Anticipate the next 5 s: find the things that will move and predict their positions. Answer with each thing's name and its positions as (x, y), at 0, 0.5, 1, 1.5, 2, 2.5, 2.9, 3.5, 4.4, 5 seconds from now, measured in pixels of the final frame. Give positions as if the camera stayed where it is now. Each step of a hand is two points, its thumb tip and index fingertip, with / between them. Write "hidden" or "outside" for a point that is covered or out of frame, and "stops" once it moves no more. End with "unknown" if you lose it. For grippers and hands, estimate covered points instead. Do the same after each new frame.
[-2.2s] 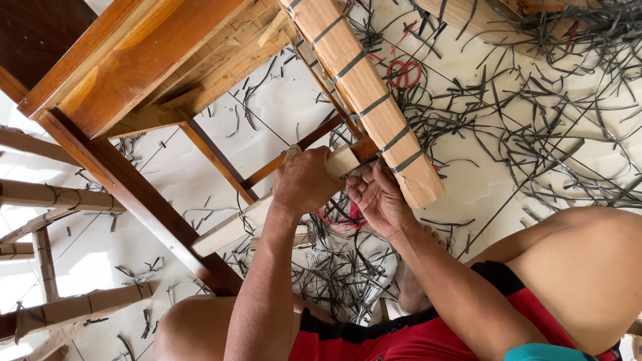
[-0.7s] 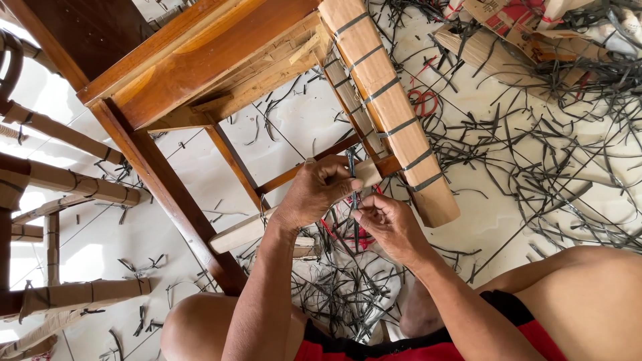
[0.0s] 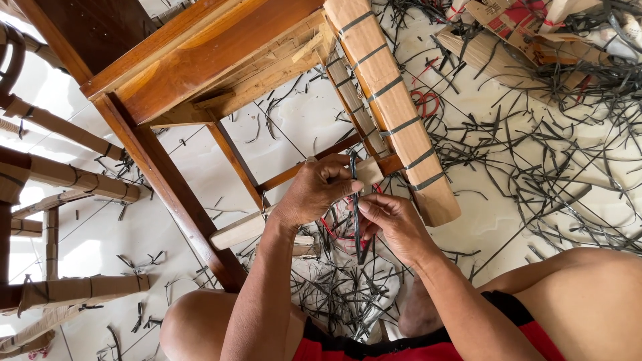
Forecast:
black rubber tie strip: (356, 209) (356, 205) (365, 183) (363, 181) (362, 182) (362, 191) (365, 184) (363, 185) (393, 240) (368, 232)
right hand: (360, 206)/(353, 208) (359, 206)/(353, 205) (355, 208)/(358, 206) (360, 213)/(362, 211) (362, 197)/(363, 198) (372, 193)/(372, 185) (369, 190)/(370, 185) (370, 190)/(369, 186) (414, 202)/(406, 194) (381, 235)/(373, 237)

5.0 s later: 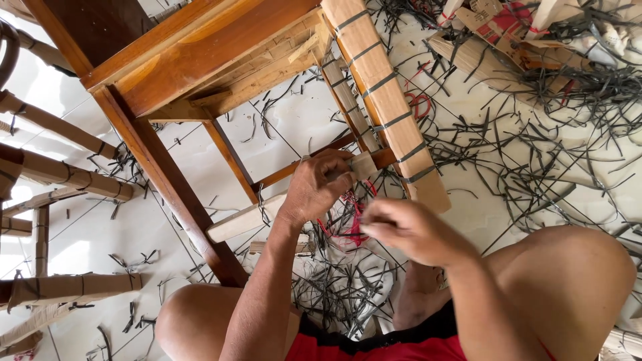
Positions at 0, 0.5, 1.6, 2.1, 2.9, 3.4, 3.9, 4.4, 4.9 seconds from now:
black rubber tie strip: (363, 223) hidden (354, 181) (354, 171) (352, 178) (353, 179) (352, 175) (350, 179) (348, 180)
left hand: (351, 177)/(355, 178) (340, 155)/(340, 146) (341, 160)/(344, 160) (347, 184)/(356, 181) (352, 196)/(358, 200) (350, 194)/(361, 204) (351, 196)/(360, 198) (347, 204)/(350, 204) (349, 196)/(352, 200)
right hand: (375, 226)/(367, 228) (358, 172)/(359, 175) (361, 169)/(359, 188) (370, 174)/(360, 189) (373, 237)/(365, 241) (377, 197)/(365, 185) (357, 187)/(358, 191) (359, 203)/(359, 213) (356, 216)/(355, 222)

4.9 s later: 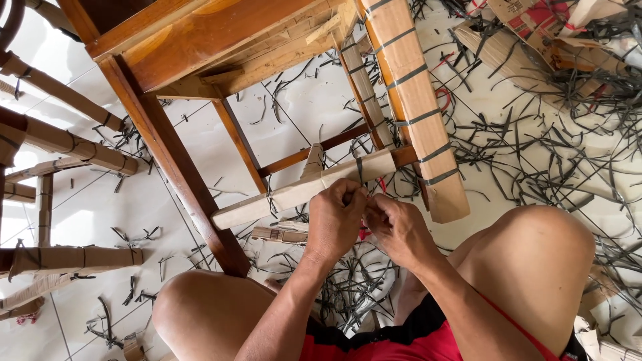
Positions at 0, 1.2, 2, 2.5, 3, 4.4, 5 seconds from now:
left hand: (361, 193)/(364, 197) (361, 191)/(363, 200) (357, 189)/(346, 163) (362, 178)/(365, 178) (359, 166)/(340, 170) (357, 167)/(366, 166) (374, 187)/(379, 181)
right hand: (366, 213)/(364, 219) (371, 199)/(365, 183) (380, 188)/(373, 173) (390, 176)/(392, 187) (384, 177)/(378, 191) (375, 197)/(368, 208) (382, 177)/(380, 182)

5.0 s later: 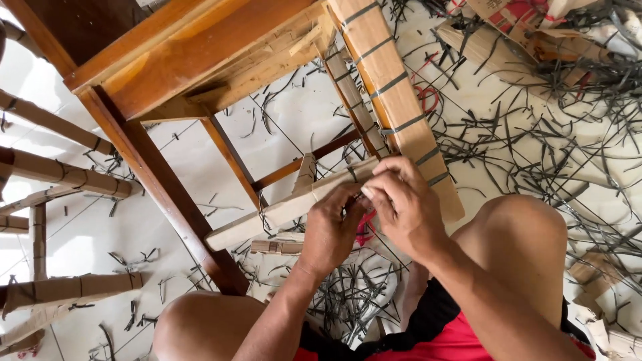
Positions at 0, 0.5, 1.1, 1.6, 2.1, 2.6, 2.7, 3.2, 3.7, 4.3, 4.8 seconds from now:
left hand: (363, 197)/(368, 191) (352, 187)/(354, 188) (349, 182)/(351, 180) (342, 186)/(346, 180) (341, 183)/(345, 176) (342, 182)/(339, 183) (342, 181)/(343, 179) (351, 189)/(355, 186) (354, 185)/(359, 188) (362, 215)/(370, 193) (373, 222)/(376, 230)
right hand: (370, 187)/(369, 192) (359, 185)/(346, 168) (358, 182)/(351, 172) (359, 179)/(356, 175) (360, 179)/(355, 176) (362, 181)/(357, 177) (362, 181)/(357, 177) (369, 178)/(360, 172) (365, 181)/(362, 182) (362, 160)/(364, 159) (367, 191)/(363, 194)

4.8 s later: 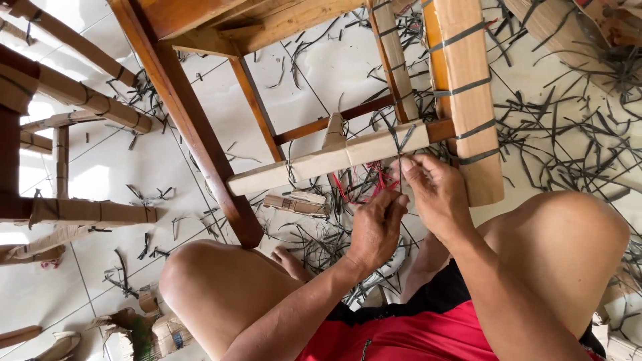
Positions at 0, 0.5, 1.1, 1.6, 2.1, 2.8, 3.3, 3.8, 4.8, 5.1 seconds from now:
black rubber tie strip: (397, 145) (395, 148) (398, 147) (395, 149) (376, 149) (390, 145) stops
tangled red string: (371, 183) (371, 183) (371, 183) (371, 183) (371, 183) (371, 183) (371, 183) (383, 192) (402, 189) (371, 182)
black rubber tie strip: hidden hidden hidden hidden hidden hidden hidden hidden (389, 169) (361, 164)
left hand: (403, 198)/(405, 207) (397, 235)/(390, 236) (336, 247)/(334, 251) (301, 240)/(297, 235) (346, 204)/(350, 196) (385, 172)/(396, 169) (367, 176)/(380, 172) (367, 181)/(380, 179) (369, 190)/(382, 186) (388, 225)/(407, 229)
right hand: (403, 164)/(397, 168) (400, 165)/(392, 168) (405, 172)/(394, 171) (416, 192)/(406, 195) (401, 217)/(395, 225) (380, 259)/(374, 258) (387, 205)/(388, 207) (382, 213)/(392, 208) (398, 210)/(396, 186) (375, 209)/(376, 186)

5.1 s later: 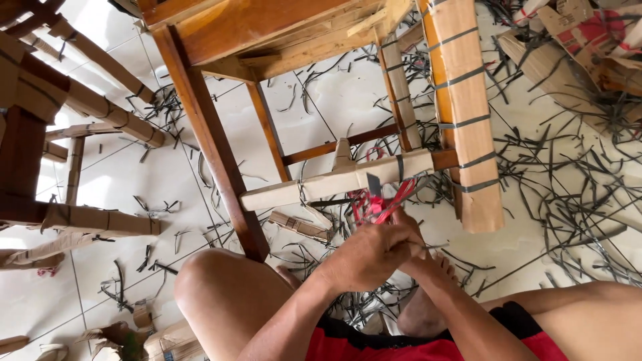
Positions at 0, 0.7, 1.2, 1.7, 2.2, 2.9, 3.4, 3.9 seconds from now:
tangled red string: (381, 204) (373, 249) (394, 251) stops
black rubber tie strip: (374, 186) (347, 199) (350, 226) (337, 201) (327, 203) (332, 160) (329, 183) (331, 188)
left hand: (403, 243)/(419, 249) (342, 191)/(347, 199) (354, 196)/(333, 174) (333, 170)/(328, 179) (331, 171)/(324, 185) (334, 170)/(336, 172) (328, 179)/(329, 193) (340, 195)/(345, 201)
right hand: (383, 230)/(384, 208) (378, 240)/(369, 199) (357, 244)/(343, 250) (343, 193)/(342, 201) (338, 197)/(340, 200) (335, 205)/(334, 205) (350, 213)/(334, 217) (352, 221)/(346, 206)

